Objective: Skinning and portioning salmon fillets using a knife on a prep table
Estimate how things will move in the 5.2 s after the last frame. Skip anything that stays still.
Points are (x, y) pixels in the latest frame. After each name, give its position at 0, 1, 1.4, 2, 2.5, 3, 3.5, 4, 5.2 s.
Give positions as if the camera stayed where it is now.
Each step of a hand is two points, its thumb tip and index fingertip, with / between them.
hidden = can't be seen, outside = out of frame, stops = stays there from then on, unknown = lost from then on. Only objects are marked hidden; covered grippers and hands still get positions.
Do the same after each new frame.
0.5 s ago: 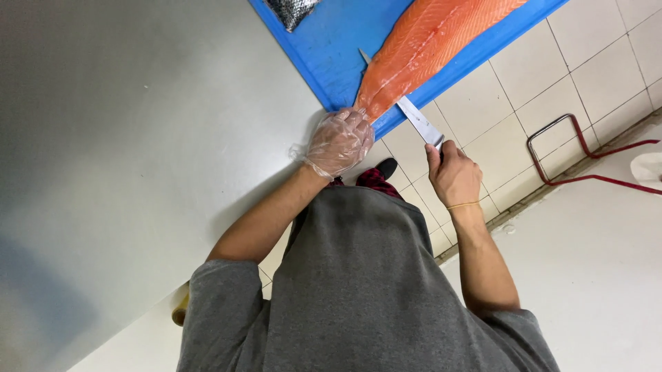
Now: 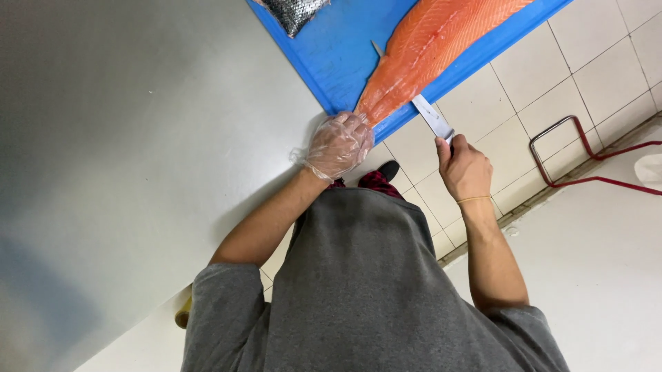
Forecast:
long knife with black handle: (430, 115) (451, 97) (448, 101) (431, 111) (435, 85) (448, 73) (461, 61) (473, 54) (497, 35)
long salmon fillet: (434, 36) (463, 13) (454, 19) (431, 39) (431, 40) (431, 39) (434, 37) (436, 32) (441, 30)
left hand: (378, 133)/(365, 135) (376, 105)/(387, 92) (372, 115)/(382, 110) (370, 140)/(363, 118) (366, 151)/(354, 122) (361, 153)/(350, 121) (363, 156)/(359, 116) (355, 152)/(356, 110) (342, 153)/(342, 113)
right hand: (438, 140)/(454, 152) (464, 117)/(454, 144) (463, 117)/(455, 145) (440, 136)/(453, 151) (441, 105)/(453, 124) (450, 90)/(462, 109) (460, 77)/(473, 98) (472, 70)/(485, 92) (496, 48)/(505, 72)

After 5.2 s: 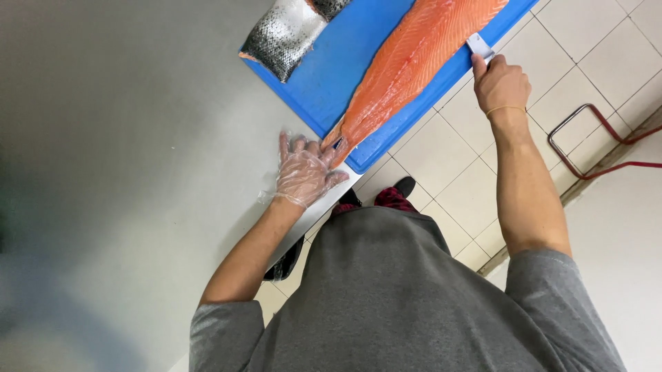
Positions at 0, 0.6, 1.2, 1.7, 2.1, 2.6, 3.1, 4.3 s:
long knife with black handle: (476, 43) (493, 29) (484, 43) (476, 63) (476, 38) (488, 26) (494, 33) (531, 27)
long salmon fillet: (419, 50) (425, 49) (427, 45) (410, 58) (413, 54) (413, 52) (448, 36) (444, 44)
left hand: (346, 175)/(340, 138) (345, 178)/(338, 141) (332, 186)/(313, 151) (316, 196)/(298, 169) (315, 203)/(302, 180) (313, 202)/(299, 179) (377, 119)/(383, 93) outside
right hand: (477, 55)/(493, 75) (491, 34)/(504, 58) (480, 50)/(495, 72) (477, 76)/(494, 95) (476, 47)/(492, 67) (485, 38)/(501, 57) (501, 67)/(523, 79) (546, 46)/(574, 60)

